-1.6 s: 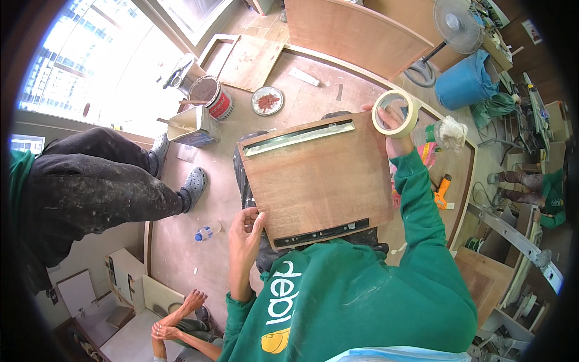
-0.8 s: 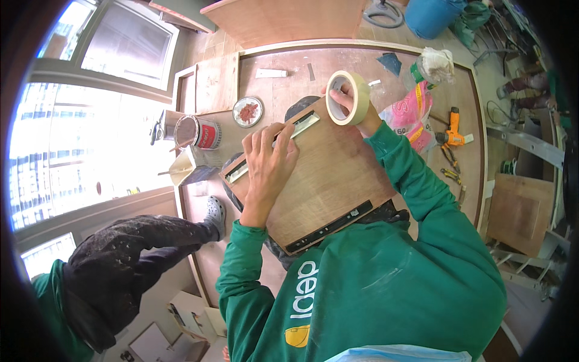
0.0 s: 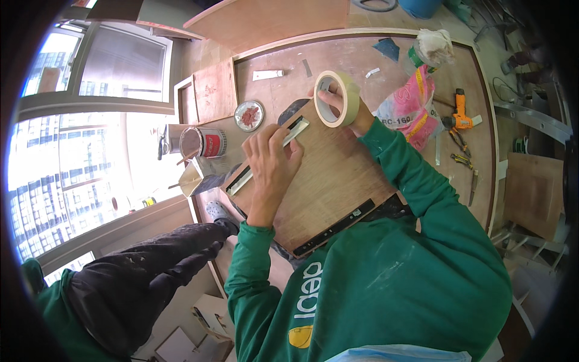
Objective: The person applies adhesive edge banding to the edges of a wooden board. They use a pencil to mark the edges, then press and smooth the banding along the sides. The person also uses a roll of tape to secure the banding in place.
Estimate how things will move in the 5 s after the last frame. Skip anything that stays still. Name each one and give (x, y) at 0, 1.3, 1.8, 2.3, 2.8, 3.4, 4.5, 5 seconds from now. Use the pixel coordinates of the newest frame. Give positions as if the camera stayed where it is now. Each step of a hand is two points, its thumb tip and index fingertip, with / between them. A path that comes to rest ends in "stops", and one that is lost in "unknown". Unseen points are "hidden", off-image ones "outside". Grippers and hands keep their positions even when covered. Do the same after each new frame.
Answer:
wooden board with drawer slides: (312, 179) (272, 199) (285, 186) (295, 181) stops
roll of masking tape: (336, 99) (385, 132) (394, 168) (338, 204) (346, 211) (367, 159) (372, 202) (366, 217)
left hand: (294, 141)/(287, 129) (197, 207)/(209, 202) (259, 123)/(252, 131) (308, 161)/(324, 139) (321, 188)/(330, 183) (293, 150)/(304, 144) (287, 103)/(276, 111) (284, 100)/(272, 101)
right hand: (318, 92)/(312, 87) (361, 127)/(345, 126) (373, 173)/(358, 176) (326, 229)/(310, 242) (330, 197)/(307, 215) (382, 176)/(371, 153) (374, 202)/(369, 176) (366, 205)/(354, 189)

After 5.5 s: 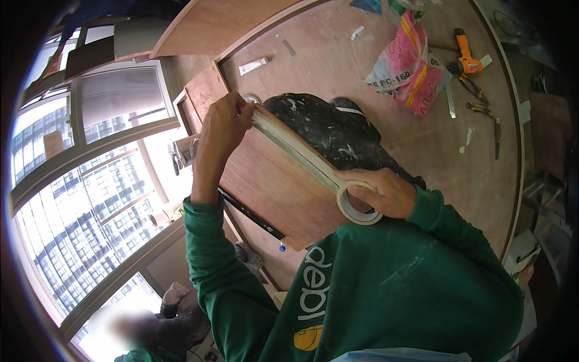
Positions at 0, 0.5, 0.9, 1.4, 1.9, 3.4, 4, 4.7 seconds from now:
left hand: (253, 104)/(244, 112) (254, 105)/(244, 115) (259, 107)/(246, 114) (255, 106)/(247, 115) (240, 110)/(236, 108) (255, 124)/(249, 118) (253, 126)/(245, 112) (299, 158)/(299, 144)

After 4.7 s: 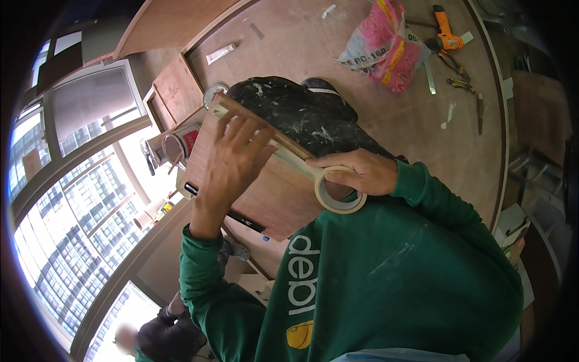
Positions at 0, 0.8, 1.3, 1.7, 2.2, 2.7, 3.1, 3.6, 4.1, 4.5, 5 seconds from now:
roll of masking tape: (340, 189) (343, 188) (342, 188) (341, 184) (355, 202) (352, 199) (350, 186) (356, 191) (362, 189) (358, 188) (352, 184)
left hand: (270, 147)/(268, 131) (248, 133)/(249, 121) (262, 143)/(266, 134) (297, 170)/(303, 161) (298, 166)/(302, 160) (322, 180)/(328, 163) (327, 165)/(331, 141) (330, 166)/(339, 148) (333, 172)/(336, 148) (329, 173)/(326, 164) (328, 167)/(325, 166)
right hand: (328, 177)/(311, 163) (332, 173)/(315, 162) (329, 173)/(313, 163) (333, 169)/(319, 163) (341, 176)/(337, 182) (331, 174)/(330, 181) (328, 164)/(329, 170) (335, 175)/(340, 174) (341, 174)/(344, 172) (339, 173)/(340, 170) (337, 167)/(341, 165)

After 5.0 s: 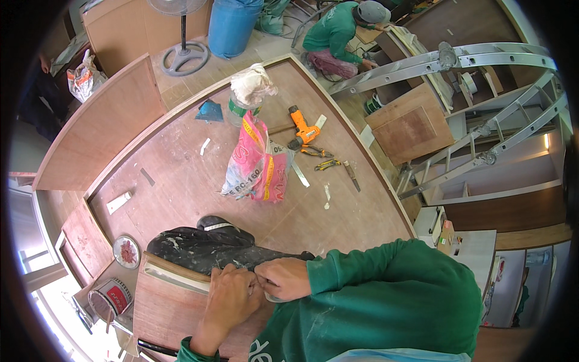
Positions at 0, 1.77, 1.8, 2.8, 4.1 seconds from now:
roll of masking tape: (282, 291) (239, 332) (237, 332) (229, 336) (229, 336)
left hand: (256, 288)/(253, 288) (261, 276)/(249, 278) (261, 275)/(248, 277) (259, 271)/(251, 275) (258, 273)/(253, 272)
right hand: (263, 285)/(265, 282) (259, 350)/(248, 350) (259, 350)/(248, 350) (274, 316)/(272, 312) (268, 280)/(264, 281)

